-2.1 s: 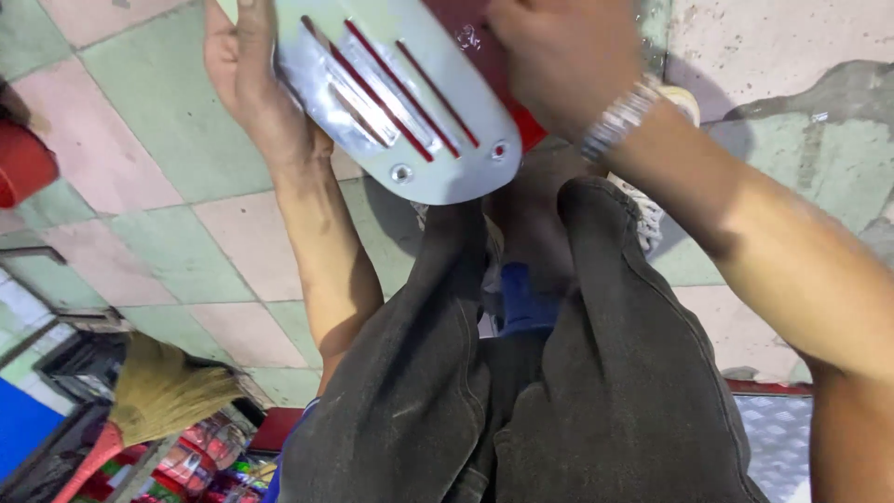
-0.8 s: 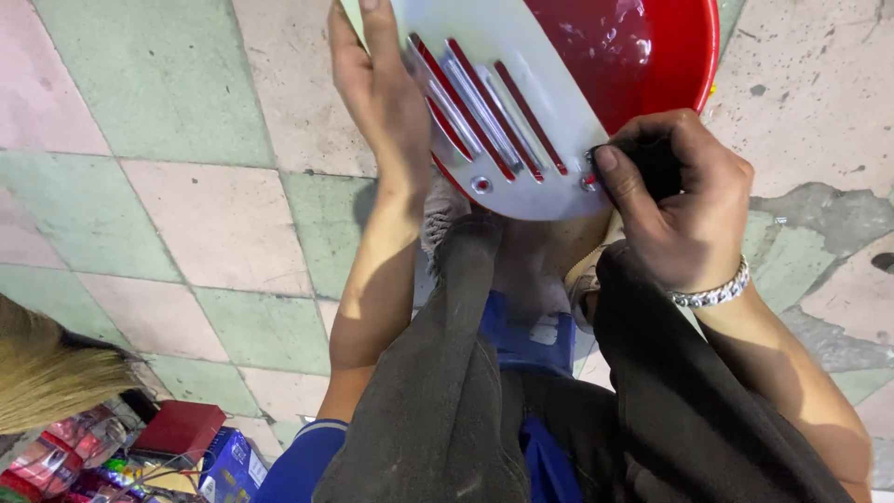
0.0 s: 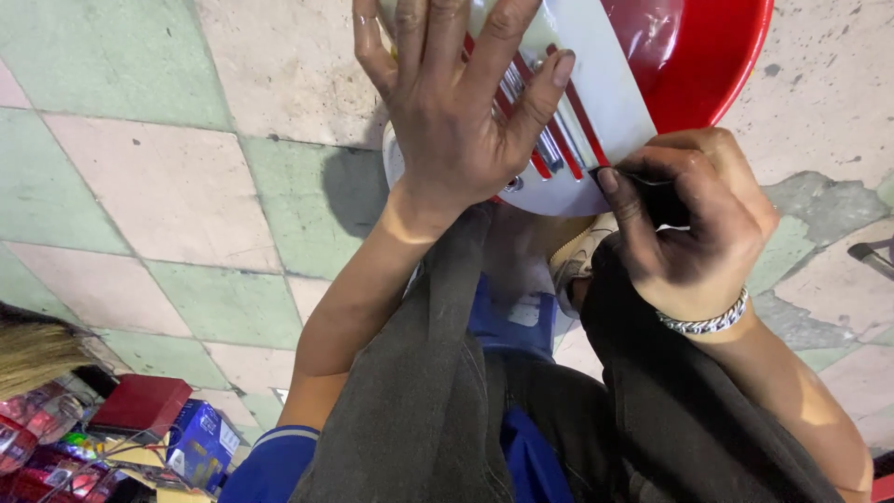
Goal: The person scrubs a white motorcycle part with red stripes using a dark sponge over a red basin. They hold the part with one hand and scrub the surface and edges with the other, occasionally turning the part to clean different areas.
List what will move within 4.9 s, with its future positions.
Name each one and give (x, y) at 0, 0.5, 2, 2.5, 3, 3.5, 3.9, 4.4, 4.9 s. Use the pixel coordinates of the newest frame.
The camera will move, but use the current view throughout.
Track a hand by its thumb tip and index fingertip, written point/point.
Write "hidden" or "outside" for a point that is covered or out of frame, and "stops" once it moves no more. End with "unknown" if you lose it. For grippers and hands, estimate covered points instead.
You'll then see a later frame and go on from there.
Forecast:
dark scrubbing sponge: (657, 198) (642, 195) (682, 167) (646, 191) (639, 200) (640, 197) (637, 187) (638, 187) (641, 178)
left hand: (568, 53)/outside (569, 57)/outside (571, 61)/outside (566, 60)/outside (569, 62)/(528, 1) (567, 57)/outside stops
right hand: (609, 163)/(632, 163) (603, 154)/(622, 160) (625, 131)/(646, 138) (600, 150)/(623, 157) (604, 154)/(611, 161) (604, 152)/(617, 156) (600, 144)/(618, 149) (603, 144)/(622, 150) (606, 135)/(621, 138)

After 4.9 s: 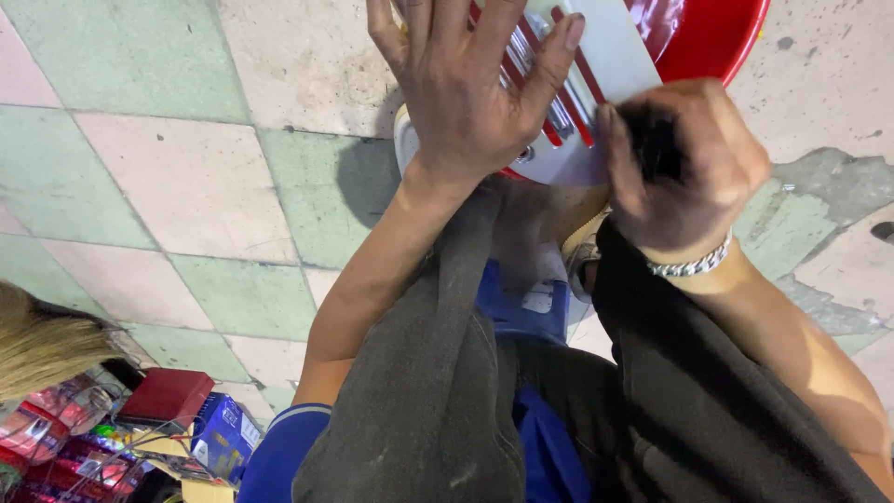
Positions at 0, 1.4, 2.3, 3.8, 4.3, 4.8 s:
white slotted motorcycle cover panel: (550, 38) (547, 42) (549, 42) (552, 41) (557, 37) (538, 12)
dark scrubbing sponge: (652, 142) (637, 129) (627, 116) (649, 129) (626, 128) (596, 117)
left hand: (578, 22)/outside (573, 26)/outside (571, 21)/outside (579, 22)/outside (563, 20)/outside (556, 11)/outside
right hand: (617, 101)/(632, 104) (629, 116)/(657, 69) (619, 104)/(643, 85) (638, 112)/(667, 97) (612, 125)/(629, 101) (592, 105)/(591, 92)

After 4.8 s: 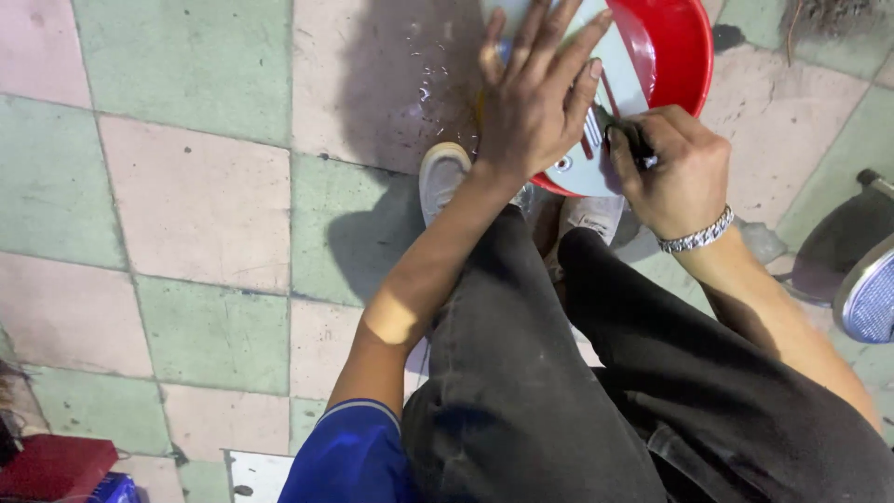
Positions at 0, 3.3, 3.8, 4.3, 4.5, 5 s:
white slotted motorcycle cover panel: (587, 63) (592, 84) stops
dark scrubbing sponge: (626, 136) (654, 112) (656, 147) (643, 148) (637, 126) (639, 129)
left hand: (600, 64)/(605, 11) (591, 53)/(579, 11) unknown
right hand: (624, 127)/(622, 119) (641, 100)/(655, 108) (643, 131)/(653, 131) (636, 127)/(643, 127) (631, 109)/(637, 111) (627, 106)/(634, 103)

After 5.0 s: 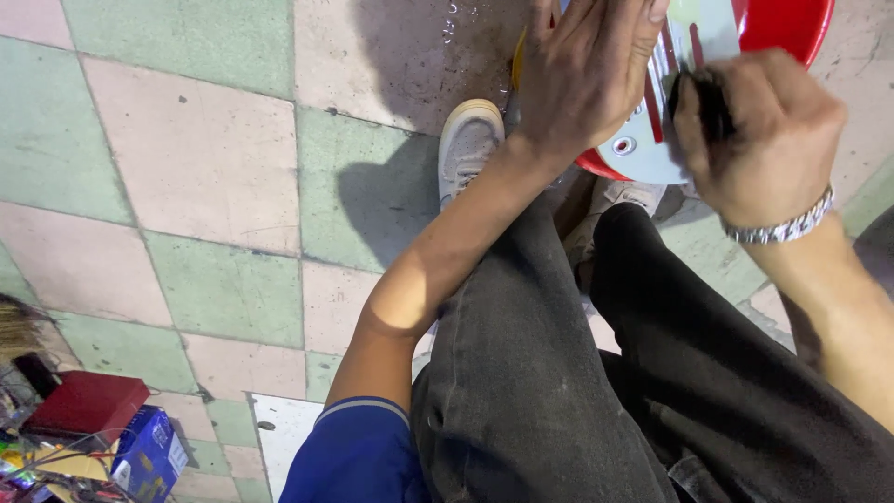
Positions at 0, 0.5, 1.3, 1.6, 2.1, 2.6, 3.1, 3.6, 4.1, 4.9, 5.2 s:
dark scrubbing sponge: (707, 106) (710, 127) (708, 108) (710, 70) (719, 88) (769, 115) (727, 155) (713, 157) (714, 163) (718, 156) (722, 164)
right hand: (695, 79)/(704, 75) (696, 96)/(705, 92) (694, 75)/(704, 76) (691, 44)/(707, 57) (699, 55)/(721, 64) (799, 90)/(814, 79) (703, 125)/(733, 124) (700, 120)/(720, 117) (701, 129)/(718, 127) stops

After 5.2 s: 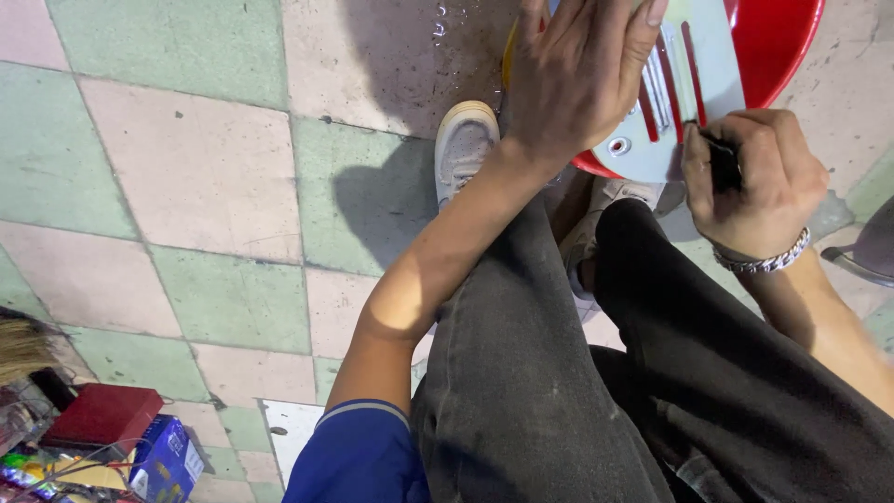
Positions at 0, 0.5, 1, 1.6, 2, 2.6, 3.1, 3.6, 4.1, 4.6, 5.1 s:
dark scrubbing sponge: (721, 161) (738, 159) (729, 155) (718, 157) (724, 145) (730, 136) (726, 141) (723, 82) (725, 108) (728, 105) (723, 59)
right hand: (701, 129)/(717, 124) (718, 129)/(736, 127) (708, 134)/(718, 132) (700, 124)/(714, 116) (701, 104)/(714, 104) (709, 98)/(717, 103) (707, 106)/(717, 108) (699, 47)/(707, 59) (699, 63)/(712, 79) (697, 61)/(711, 82) (694, 23)/(707, 51)

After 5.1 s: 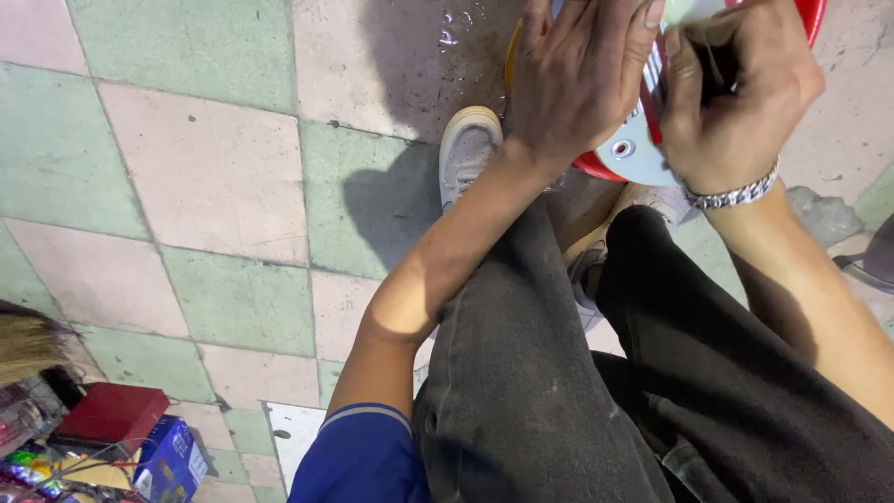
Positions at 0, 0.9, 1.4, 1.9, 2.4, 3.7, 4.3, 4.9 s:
white slotted motorcycle cover panel: (657, 53) (657, 51) (661, 51) (664, 50) (676, 48) outside outside (689, 3)
dark scrubbing sponge: (715, 66) (708, 109) (840, 68) (743, 148) (785, 144) (765, 172) (740, 146) (725, 132)
left hand: (659, 12)/outside (660, 12)/outside (656, 18)/outside (658, 15)/outside (669, 23)/outside (770, 181)/(779, 144) (682, 100)/(680, 80) (688, 83)/(714, 32)
right hand: (687, 31)/(700, 58) (690, 70)/(693, 85) (798, 29)/(830, 12) (709, 113)/(729, 118) (752, 133)/(784, 100) (767, 184)/(769, 157) (730, 128)/(735, 118) (710, 118)/(718, 105)

